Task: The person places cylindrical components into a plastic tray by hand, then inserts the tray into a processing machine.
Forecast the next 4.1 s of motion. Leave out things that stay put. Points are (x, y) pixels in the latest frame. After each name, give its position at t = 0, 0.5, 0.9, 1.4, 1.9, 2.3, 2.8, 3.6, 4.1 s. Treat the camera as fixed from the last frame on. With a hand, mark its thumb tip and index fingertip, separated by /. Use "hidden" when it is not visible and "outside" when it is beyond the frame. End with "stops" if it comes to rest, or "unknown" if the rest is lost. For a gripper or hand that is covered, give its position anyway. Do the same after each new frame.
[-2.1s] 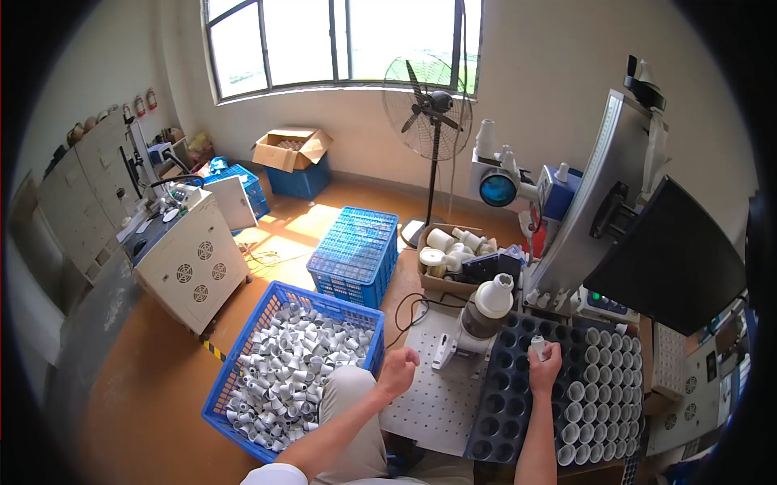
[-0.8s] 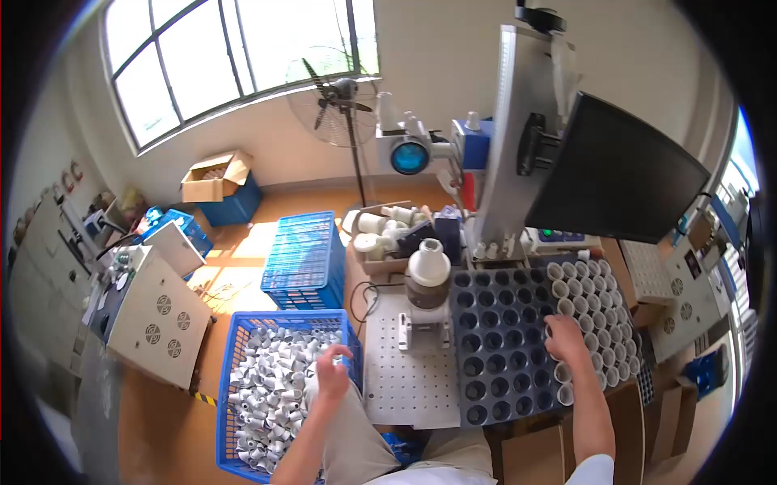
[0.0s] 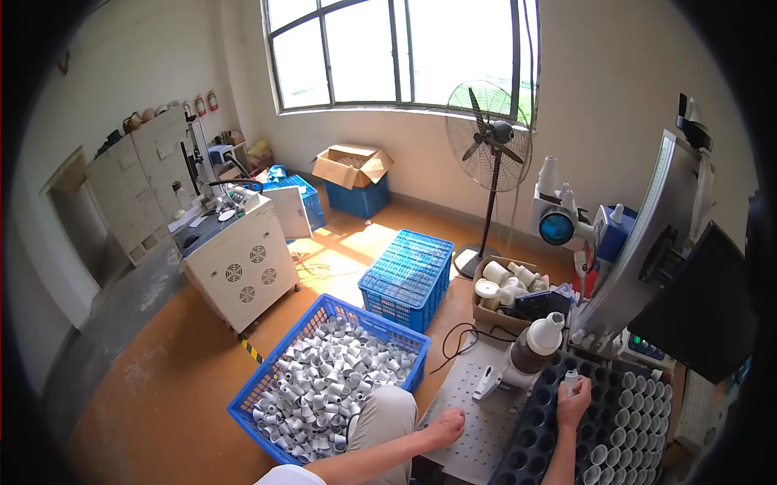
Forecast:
white plastic lamp cup: (571, 381) (573, 381) (573, 382) (574, 382) (573, 382) (573, 382) (579, 329) (548, 331) (548, 331)
left hand: (461, 426)/(457, 428) (458, 428)/(457, 427) (459, 429)/(456, 428) (458, 429)/(457, 428) (458, 428)/(457, 428) (457, 422)/(459, 422) (546, 312)/(555, 323) (390, 379)/(401, 373) (458, 423)/(455, 424)

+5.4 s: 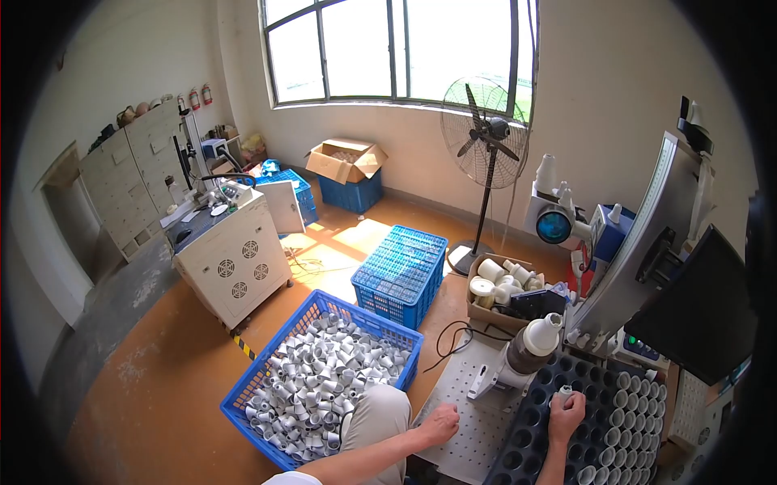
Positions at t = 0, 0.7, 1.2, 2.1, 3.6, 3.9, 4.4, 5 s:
white plastic lamp cup: (545, 332) (545, 332) (545, 332) (340, 337) hidden hidden hidden hidden
white plastic lamp cup: (563, 395) (572, 394) (571, 396) (545, 328) stops
white plastic lamp cup: (586, 475) (586, 475) (586, 475) (586, 475) (565, 389) stops
left hand: (456, 425)/(450, 425) (456, 425)/(450, 426) (453, 421)/(451, 421) (335, 330)/(343, 328) (455, 425)/(450, 426) stops
right hand: (558, 398)/(569, 407) (566, 396)/(573, 407) (566, 396)/(574, 397) (538, 335)/(549, 351) (561, 390)/(573, 394) stops

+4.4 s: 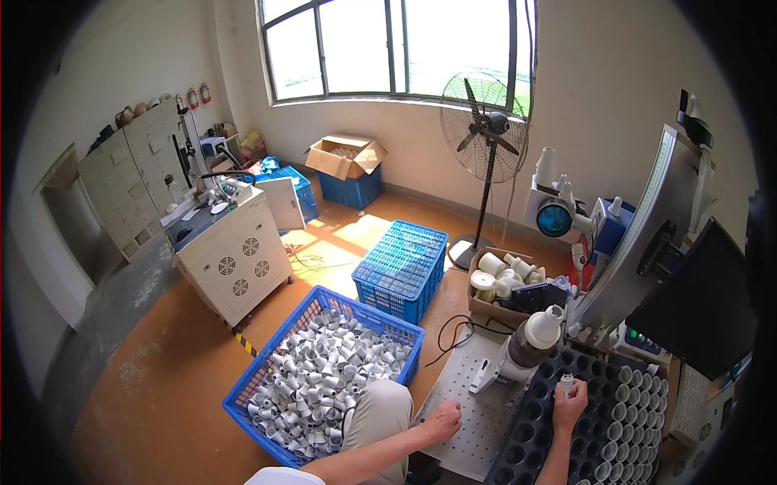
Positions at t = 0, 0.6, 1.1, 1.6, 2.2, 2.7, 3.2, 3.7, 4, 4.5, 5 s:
white plastic lamp cup: (546, 325) (546, 325) (546, 325) (546, 325) (351, 331) hidden hidden hidden hidden hidden hidden
white plastic lamp cup: (566, 384) (565, 384) (565, 384) (572, 383) (544, 321) stops
white plastic lamp cup: outside outside outside outside outside outside outside (575, 384) stops
left hand: (458, 421)/(453, 422) (458, 422)/(453, 422) (458, 422)/(453, 423) (482, 331)/(499, 317) (342, 322)/(350, 318) (437, 401)/(444, 401) (436, 402)/(436, 403) stops
right hand: (562, 387)/(571, 393) (562, 386)/(572, 393) (562, 386)/(571, 391) (572, 379)/(579, 392) (541, 329)/(553, 340) (576, 455)/(585, 453) outside/(591, 473) (571, 389)/(583, 392) stops

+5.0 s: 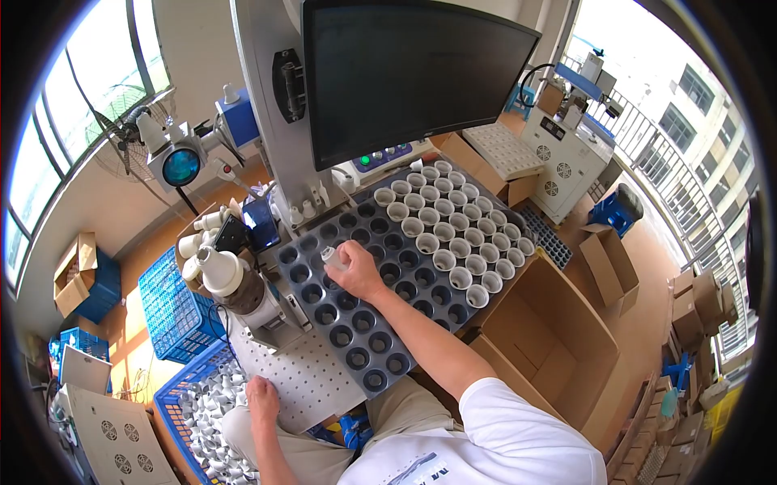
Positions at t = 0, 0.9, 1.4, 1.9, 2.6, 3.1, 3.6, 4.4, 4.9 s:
white plastic lamp cup: (217, 268) (223, 265) (162, 417) hidden hidden hidden hidden hidden hidden
white plastic lamp cup: (333, 258) (310, 218) (217, 266) stops
white plastic lamp cup: (384, 196) (384, 196) (384, 196) (384, 196) (383, 194) (383, 192) (384, 192) (364, 207) (288, 218)
left hand: (266, 385)/(266, 386) (199, 247)/(207, 233) (148, 414)/(154, 409) (280, 377)/(284, 377) (300, 378)/(303, 376) (299, 374)/(304, 374) (300, 373)/(304, 373) (176, 324)/(179, 306) (179, 261)/(191, 240)
right hand: (329, 267)/(346, 260) (307, 217)/(319, 222) (213, 282)/(233, 276) (354, 245)/(366, 253) (367, 210)/(365, 190) (382, 209)/(384, 187) (382, 203)/(389, 186) (365, 219)/(379, 206) (281, 219)/(309, 225)

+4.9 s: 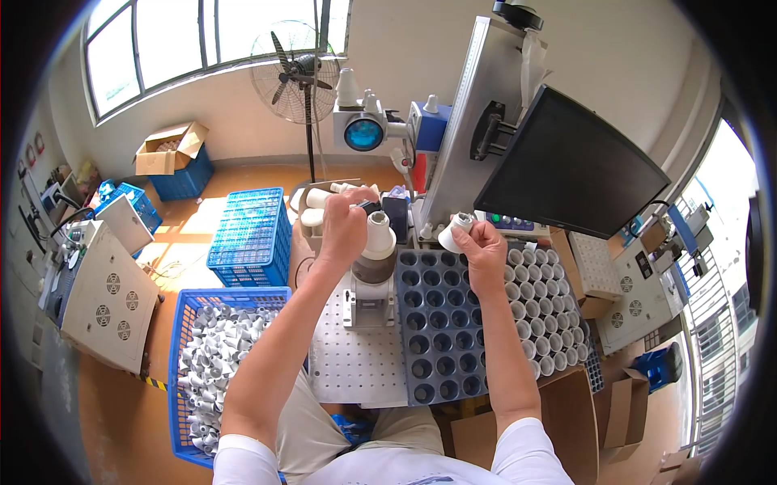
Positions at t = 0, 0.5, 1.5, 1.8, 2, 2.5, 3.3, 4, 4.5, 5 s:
white plastic lamp cup: (378, 233) (255, 247) hidden hidden hidden hidden hidden hidden hidden hidden
white plastic lamp cup: (456, 233) (373, 234) stops
white plastic lamp cup: (506, 274) (506, 274) (504, 271) (504, 270) (509, 261) (460, 281) (465, 288) stops
left hand: (355, 208)/(370, 199) (243, 242)/(258, 238) (263, 456)/(262, 459) (253, 448)/(252, 449) (264, 456)/(263, 456) (276, 445)/(275, 445) (275, 451)/(272, 448) (299, 350)/(297, 349) (295, 348)/(293, 349) (279, 456)/(278, 457)
right hand: (456, 230)/(472, 247) (371, 236)/(390, 246) (504, 273)/(510, 261) (505, 278)/(504, 261) (508, 268)/(513, 252) (462, 282)/(467, 274) (471, 288)/(473, 283) (462, 290)/(466, 283) (467, 288)/(467, 288) (465, 292)/(472, 286)

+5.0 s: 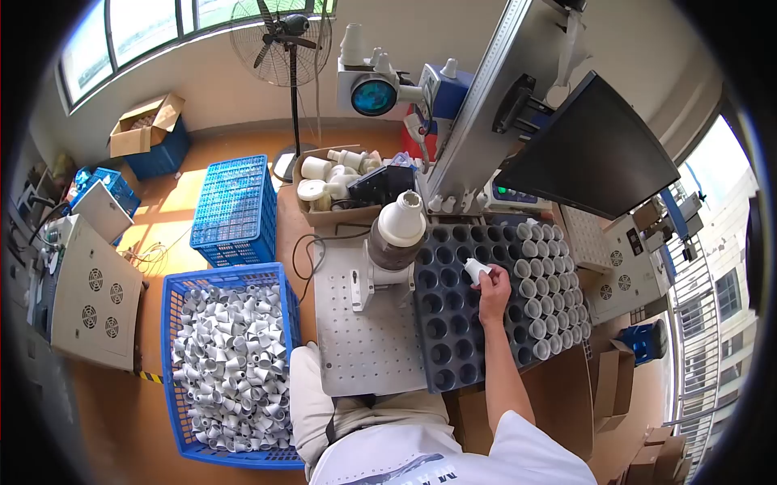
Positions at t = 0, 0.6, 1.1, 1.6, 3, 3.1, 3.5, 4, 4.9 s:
white plastic lamp cup: (404, 217) (404, 217) (404, 217) (243, 280) hidden hidden hidden hidden hidden
white plastic lamp cup: (477, 272) (487, 273) (495, 265) (402, 215) stops
white plastic lamp cup: hidden (537, 270) (537, 270) (537, 270) (490, 248) (483, 250) (480, 245) (469, 247) (480, 240)
left hand: (289, 446)/(287, 446) (289, 277)/(306, 252) (354, 218)/(379, 194) (232, 279)/(247, 276) (350, 374)/(361, 366) (351, 375)/(361, 365) (350, 374)/(362, 364) (352, 374)/(360, 364) (325, 267)/(340, 247)
right hand: (482, 272)/(488, 266) (488, 279)/(497, 279) (498, 268)/(508, 276) (401, 223)/(421, 230) (463, 255)/(470, 243) (452, 254)/(465, 245) (457, 252)/(472, 253) (457, 250)/(472, 253) (469, 237)/(483, 248)

